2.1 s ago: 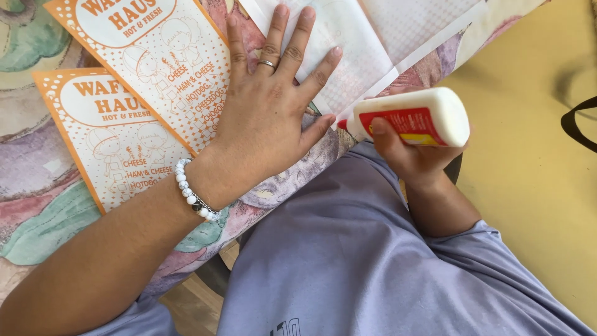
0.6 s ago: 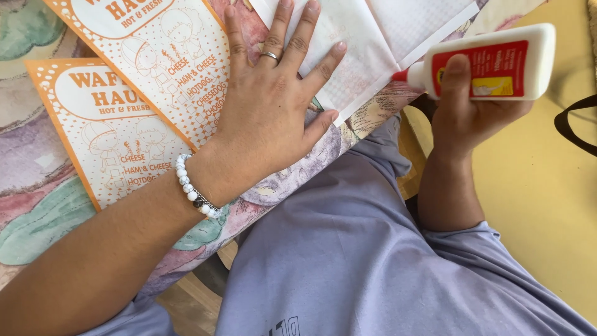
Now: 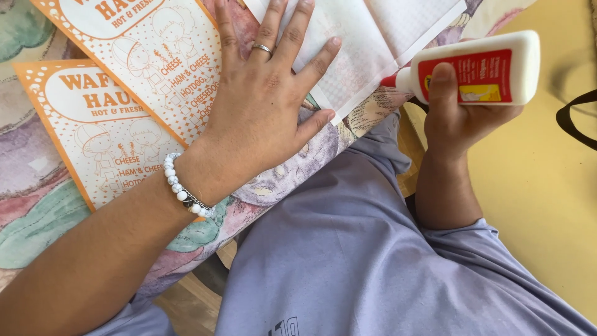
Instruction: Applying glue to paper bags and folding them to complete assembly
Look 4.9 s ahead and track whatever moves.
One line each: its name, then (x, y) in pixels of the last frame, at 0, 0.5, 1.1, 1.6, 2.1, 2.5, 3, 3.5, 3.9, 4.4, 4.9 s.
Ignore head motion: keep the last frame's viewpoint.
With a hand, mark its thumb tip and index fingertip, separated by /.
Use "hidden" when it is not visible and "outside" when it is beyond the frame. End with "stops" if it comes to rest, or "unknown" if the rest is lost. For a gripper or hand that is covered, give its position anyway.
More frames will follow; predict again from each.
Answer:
white glue bottle with red nozzle: (468, 73) (513, 60) (526, 104) (398, 115) (388, 116) (421, 97) (436, 89) (385, 122) (395, 115) (454, 78) (485, 52)
orange and white Waffle Haus paper bag: (371, 35) (363, 36) (352, 39) (348, 44) (342, 47) (344, 49) (345, 48) (349, 50) stops
left hand: (335, 114)/(340, 40) (335, 105)/(338, 38) (311, 87)/(336, 69) (313, 109)/(329, 58) (308, 110)/(325, 59) stops
right hand: (456, 57)/(496, 55) (497, 47)/(524, 42) (522, 96)/(562, 94) (367, 115)/(410, 89) (368, 107)/(397, 87) (392, 90)/(421, 80) (407, 79)/(431, 82) (355, 120)/(406, 103) (366, 112)/(418, 96) (427, 72)/(459, 69) (467, 38)/(496, 47)

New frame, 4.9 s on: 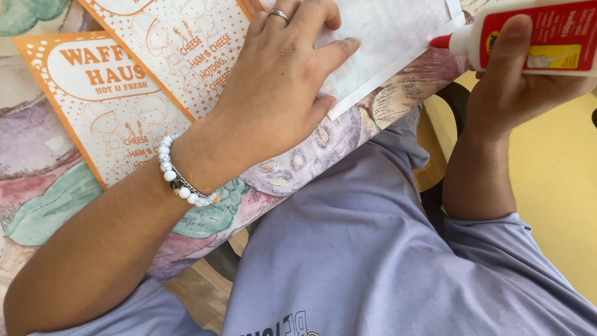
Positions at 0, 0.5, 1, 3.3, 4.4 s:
white glue bottle with red nozzle: (534, 37) (532, 44) (540, 30) outside hidden
orange and white Waffle Haus paper bag: (382, 33) (382, 33) (380, 35) (347, 17) (389, 20)
left hand: (329, 100)/(352, 46) (329, 101)/(353, 44) (326, 102)/(350, 46) (287, 12)/outside (352, 34)/outside
right hand: (514, 21)/(548, 31) (514, 26)/(544, 35) (539, 8)/(547, 23) outside outside

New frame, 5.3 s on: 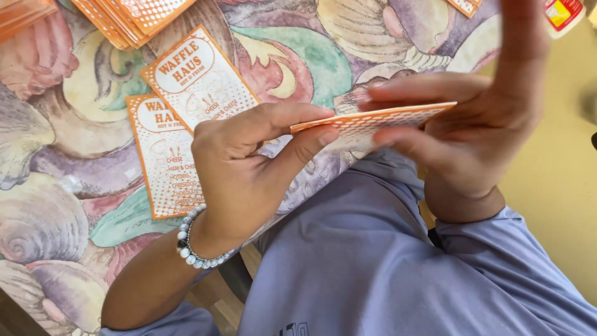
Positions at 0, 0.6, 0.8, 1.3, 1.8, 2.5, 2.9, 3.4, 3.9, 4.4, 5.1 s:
orange and white Waffle Haus paper bag: (373, 123) (364, 122) (361, 113) (351, 126) (343, 105) (365, 104) (372, 98) (375, 105) (373, 102) (366, 91) (369, 90)
left hand: (332, 128)/(325, 116) (316, 114)/(310, 101) (300, 100)/(298, 96) (290, 100)/(290, 102) (313, 106)/(312, 101) (311, 90)/(307, 83) (308, 86)/(304, 78) (310, 86)/(306, 85) (312, 85)/(311, 86) (349, 139)/(342, 90) (349, 142)/(343, 88)
right hand: (366, 134)/outside (423, 76)/outside (419, 72)/outside (426, 66)/outside (406, 101)/outside (431, 74)/(510, 4) (445, 71)/(525, 9) (455, 69)/(534, 3) (447, 50)/(464, 44) (403, 40)/(427, 50) (403, 37)/(412, 25)

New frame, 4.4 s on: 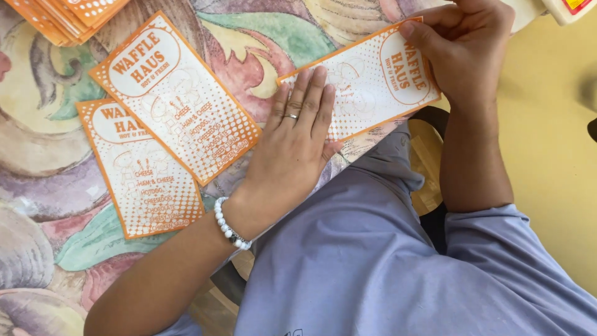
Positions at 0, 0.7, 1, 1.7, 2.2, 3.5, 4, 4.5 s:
orange and white Waffle Haus paper bag: (359, 86) (363, 85) (359, 80) (354, 82) (361, 83) (380, 102) (387, 138) (392, 136)
left hand: (341, 142)/(333, 87) (342, 146)/(334, 86) (345, 142)/(346, 86) (345, 139)/(342, 88) (332, 130)/(316, 81) (332, 122)/(311, 114) (313, 171)/(325, 173) (304, 169)/(321, 171)
right hand: (401, 25)/(428, 38) (402, 22)/(412, 7) (403, 26)/(418, 6) (361, 82)/(365, 37) (411, 44)/(415, 17) (447, 118)/(512, 37) (470, 133)/(499, 127) (477, 159)/(507, 184)

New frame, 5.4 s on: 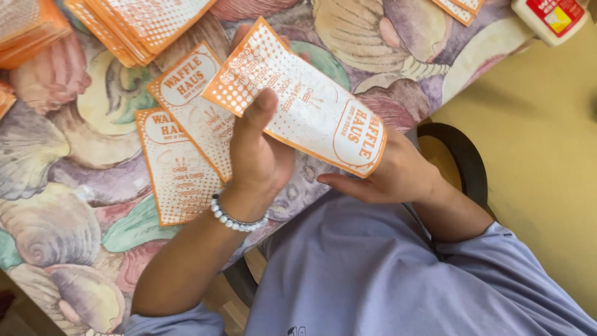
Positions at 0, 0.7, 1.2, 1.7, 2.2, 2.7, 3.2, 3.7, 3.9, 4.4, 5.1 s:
orange and white Waffle Haus paper bag: (298, 101) (259, 107) (248, 108) (303, 116) (382, 120) (404, 35) outside outside outside outside outside
orange and white Waffle Haus paper bag: (198, 107) (198, 107) (198, 107) (198, 107) (198, 107) (198, 107) (198, 107) (200, 97) (203, 89) (225, 45) (309, 68)
left hand: (265, 90)/(268, 41) (226, 77)/(266, 17) (225, 78)/(245, 33) (253, 130)/(260, 2) (313, 98)/(307, 123) (334, 62)/(329, 60) (278, 114)/(264, 88) (261, 160)/(261, 118) (263, 153)/(268, 106) (320, 94)/(300, 92) (294, 85)/(279, 43)
right hand: (324, 180)/(320, 146) (289, 173)/(287, 130) (282, 169)/(280, 112) (342, 161)/(349, 120) (425, 164)/(420, 113) (438, 102)/(468, 36) outside outside outside (342, 105)/(346, 42) (367, 90)/(380, 76)

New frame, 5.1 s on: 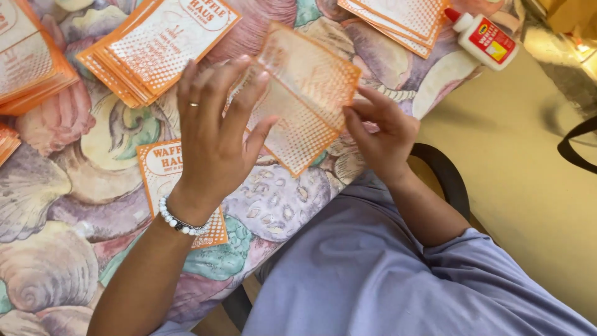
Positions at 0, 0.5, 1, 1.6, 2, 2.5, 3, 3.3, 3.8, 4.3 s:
white glue bottle with red nozzle: (486, 40) (486, 40) (486, 40) (486, 40) (484, 36) (561, 37) (513, 57) (486, 62) (462, 61) (434, 67)
orange and white Waffle Haus paper bag: (294, 98) (350, 56) (285, 86) (288, 89) (291, 92) (289, 87) stops
left hand: (282, 113)/(268, 79) (262, 98)/(253, 64) (265, 151)/(281, 124) (294, 146)/(302, 107) (294, 144)/(302, 112) (319, 149)/(324, 116) (316, 148)/(332, 115) (320, 149)/(336, 118) (320, 147)/(333, 121) (318, 143)/(322, 101)
right hand: (345, 114)/(354, 102) (399, 131)/(408, 130) (317, 159)/(308, 129) (342, 128)/(340, 104) (478, 56)/(510, 13) (548, 55)/(574, 51) (546, 53)/(537, 34) (524, 50)/(486, 48) (495, 44)/(454, 47) (450, 60)/(445, 57)

